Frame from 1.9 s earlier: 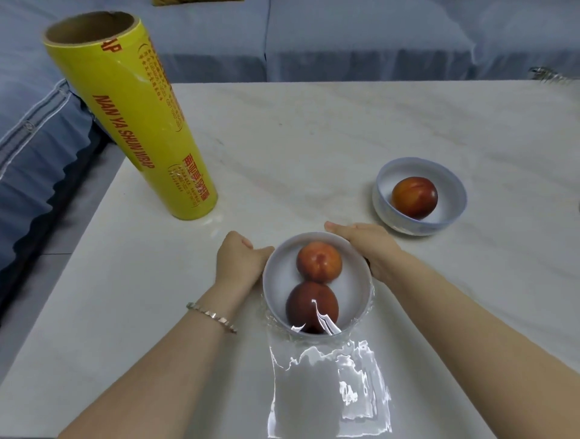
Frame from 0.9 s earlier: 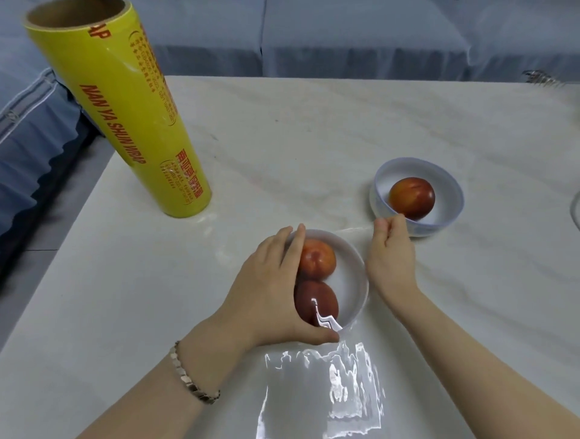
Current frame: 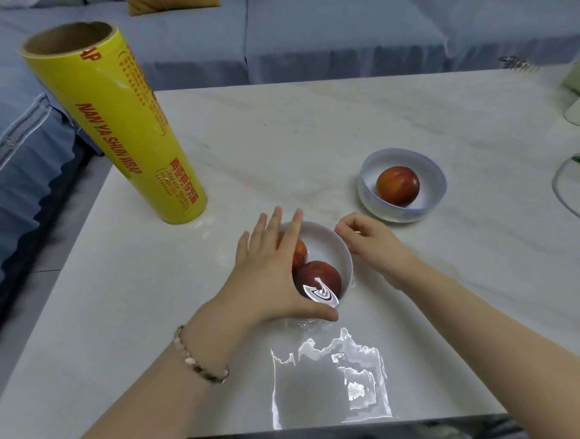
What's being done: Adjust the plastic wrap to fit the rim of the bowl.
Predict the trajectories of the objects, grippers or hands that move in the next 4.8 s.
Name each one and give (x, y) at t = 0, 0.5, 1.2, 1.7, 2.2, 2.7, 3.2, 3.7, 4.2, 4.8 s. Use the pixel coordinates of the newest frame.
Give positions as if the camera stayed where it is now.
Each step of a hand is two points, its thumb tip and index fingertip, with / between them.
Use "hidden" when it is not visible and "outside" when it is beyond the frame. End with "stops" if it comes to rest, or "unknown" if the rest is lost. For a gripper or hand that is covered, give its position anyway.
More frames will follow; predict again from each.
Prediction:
pale blue bowl with two nectarines: (304, 270) (307, 264) (311, 263) (314, 261) (315, 257) (310, 263) stops
clear plastic wrap sheet: (308, 273) (316, 266) (314, 267) (322, 263) (319, 259) (315, 264) (321, 259) (315, 261) stops
left hand: (336, 314)/(300, 203) (332, 312)/(299, 205) (351, 278)/(269, 204) (335, 310)/(308, 206) (363, 279)/(288, 213) (333, 303)/(310, 197) (339, 302)/(310, 201) (354, 270)/(290, 202) (336, 310)/(308, 209) (336, 308)/(305, 209)
right hand: (334, 223)/(335, 232) (362, 204)/(360, 212) (341, 227)/(344, 239) (370, 209)/(367, 221) (360, 199)/(351, 226) (355, 231)/(359, 240) (387, 206)/(387, 217) (384, 221)/(377, 253) (366, 251)/(362, 266) (361, 262)/(366, 266)

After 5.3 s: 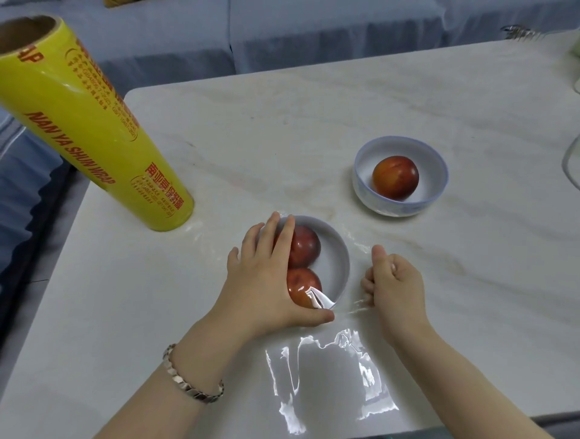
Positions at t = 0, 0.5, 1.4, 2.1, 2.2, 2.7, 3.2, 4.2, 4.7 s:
pale blue bowl with two nectarines: (301, 264) (299, 268) (291, 306) (288, 317) (290, 319) (291, 317) (290, 316) (293, 321) (287, 327)
clear plastic wrap sheet: (314, 269) (308, 272) (303, 295) (296, 310) (297, 313) (293, 316) (290, 316) (295, 318) (293, 320)
left hand: (333, 312)/(291, 208) (296, 219)/(272, 211) (288, 259)/(293, 243) (280, 288)/(300, 259) (286, 292)/(307, 271) (279, 284)/(301, 265) (275, 282)/(297, 262) (267, 260)/(295, 251) (281, 266)/(299, 263)
right hand: (378, 244)/(379, 270) (340, 248)/(353, 244) (301, 238)/(311, 264) (288, 237)/(296, 247) (287, 261)/(289, 267) (349, 219)/(344, 233) (295, 314)/(284, 278) (326, 292)/(312, 262) (314, 247)/(321, 264)

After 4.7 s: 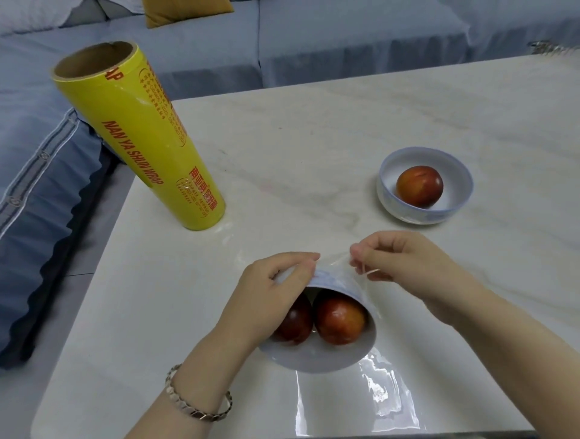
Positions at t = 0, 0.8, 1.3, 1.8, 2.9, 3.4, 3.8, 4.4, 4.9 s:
pale blue bowl with two nectarines: (318, 319) (324, 320) (319, 316) (320, 312) (319, 317) (324, 308) (323, 313) (320, 318) (325, 320)
left hand: (314, 262)/(331, 261) (322, 273)/(349, 266) (321, 267)/(346, 263) (313, 273)/(339, 254) (310, 275)/(329, 267) (295, 245)/(298, 269) (300, 253)/(313, 258) (301, 265)/(321, 260) (323, 269)/(330, 259)
right hand: (344, 247)/(350, 263) (344, 266)/(369, 281) (338, 272)/(336, 252) (318, 253)/(328, 252) (324, 310)/(313, 268) (360, 283)/(345, 260) (357, 270)/(347, 262) (335, 263)/(333, 271) (323, 257)/(347, 275)

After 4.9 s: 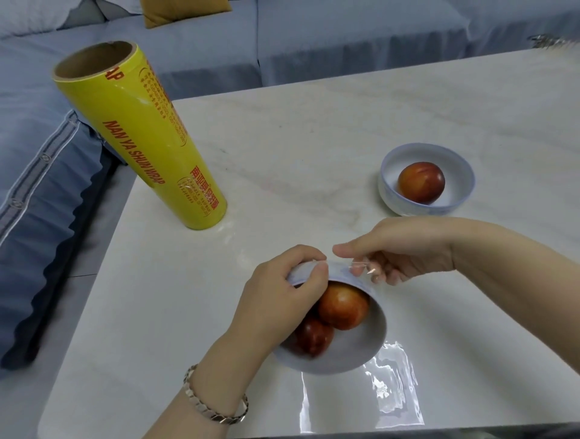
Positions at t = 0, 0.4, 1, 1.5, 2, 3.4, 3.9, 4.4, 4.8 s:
pale blue bowl with two nectarines: (328, 317) (326, 315) (323, 316) (322, 311) (339, 311) (336, 319) (335, 319) (332, 319) (329, 316)
left hand: (325, 266)/(333, 257) (321, 266)/(337, 242) (309, 264)/(328, 263) (309, 253)/(322, 259) (296, 255)/(320, 252) (330, 256)/(339, 262) (323, 258)/(350, 251) (312, 257)/(341, 257) (310, 250)/(338, 249)
right hand: (325, 254)/(350, 272) (318, 238)/(323, 254) (357, 237)/(350, 246) (331, 263)/(318, 258) (380, 275)/(357, 262) (369, 249)/(394, 268) (341, 242)/(357, 259) (372, 246)/(369, 254) (331, 269)/(321, 265)

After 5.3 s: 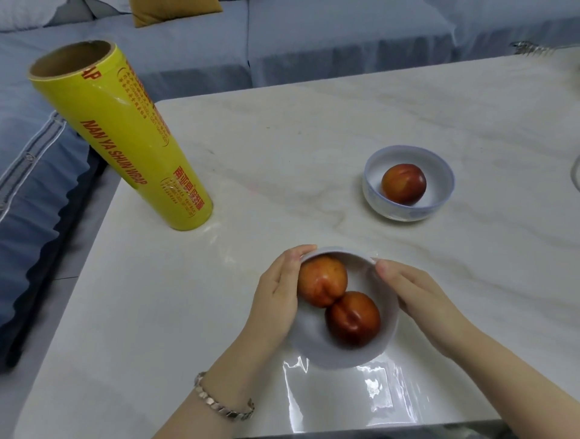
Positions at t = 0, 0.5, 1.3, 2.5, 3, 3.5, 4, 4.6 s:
pale blue bowl with two nectarines: (342, 307) (320, 307) (331, 311) (331, 315) (328, 312) (329, 309) (318, 314) (318, 317)
clear plastic wrap sheet: (342, 307) (322, 307) (334, 307) (332, 314) (328, 312) (329, 309) (320, 313) (323, 312)
left hand: (295, 251)/(322, 251) (300, 246)/(318, 251) (309, 254)/(334, 254) (314, 260)/(343, 259) (302, 254)/(331, 255) (277, 260)/(301, 253) (287, 252)/(309, 256) (305, 249)/(314, 262)
right hand: (365, 261)/(352, 285) (330, 247)/(331, 252) (357, 249)/(372, 268) (329, 254)/(354, 259) (331, 257)/(313, 256) (369, 268)/(349, 269) (344, 269)/(342, 270) (344, 244)/(360, 258)

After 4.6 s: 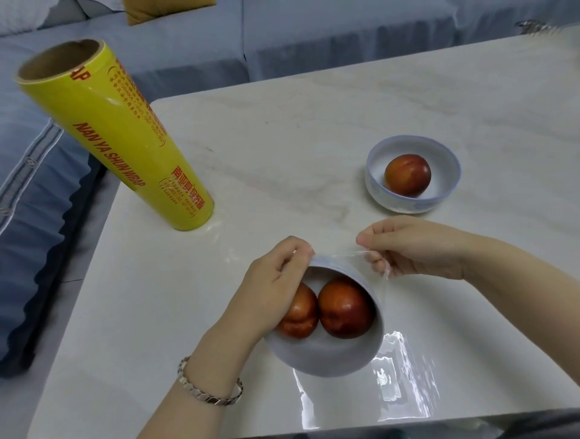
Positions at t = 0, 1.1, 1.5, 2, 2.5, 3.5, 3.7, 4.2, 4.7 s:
pale blue bowl with two nectarines: (324, 316) (322, 316) (322, 320) (322, 326) (323, 322) (342, 307) (337, 315) (325, 315) (329, 328)
clear plastic wrap sheet: (329, 310) (325, 311) (324, 316) (323, 323) (323, 322) (342, 307) (337, 315) (327, 313) (331, 326)
left hand: (308, 247)/(318, 259) (305, 248)/(330, 250) (300, 262)/(331, 259) (297, 266)/(333, 265) (299, 265)/(333, 260) (274, 248)/(309, 249) (286, 264)/(308, 259) (301, 248)/(318, 258) (306, 263)/(324, 266)
right hand: (348, 240)/(365, 253) (338, 249)/(336, 239) (318, 248)/(325, 247) (323, 260)/(336, 265) (321, 301)/(317, 258) (379, 266)/(349, 274) (373, 272)/(346, 279) (349, 254)/(343, 261) (345, 268)/(354, 283)

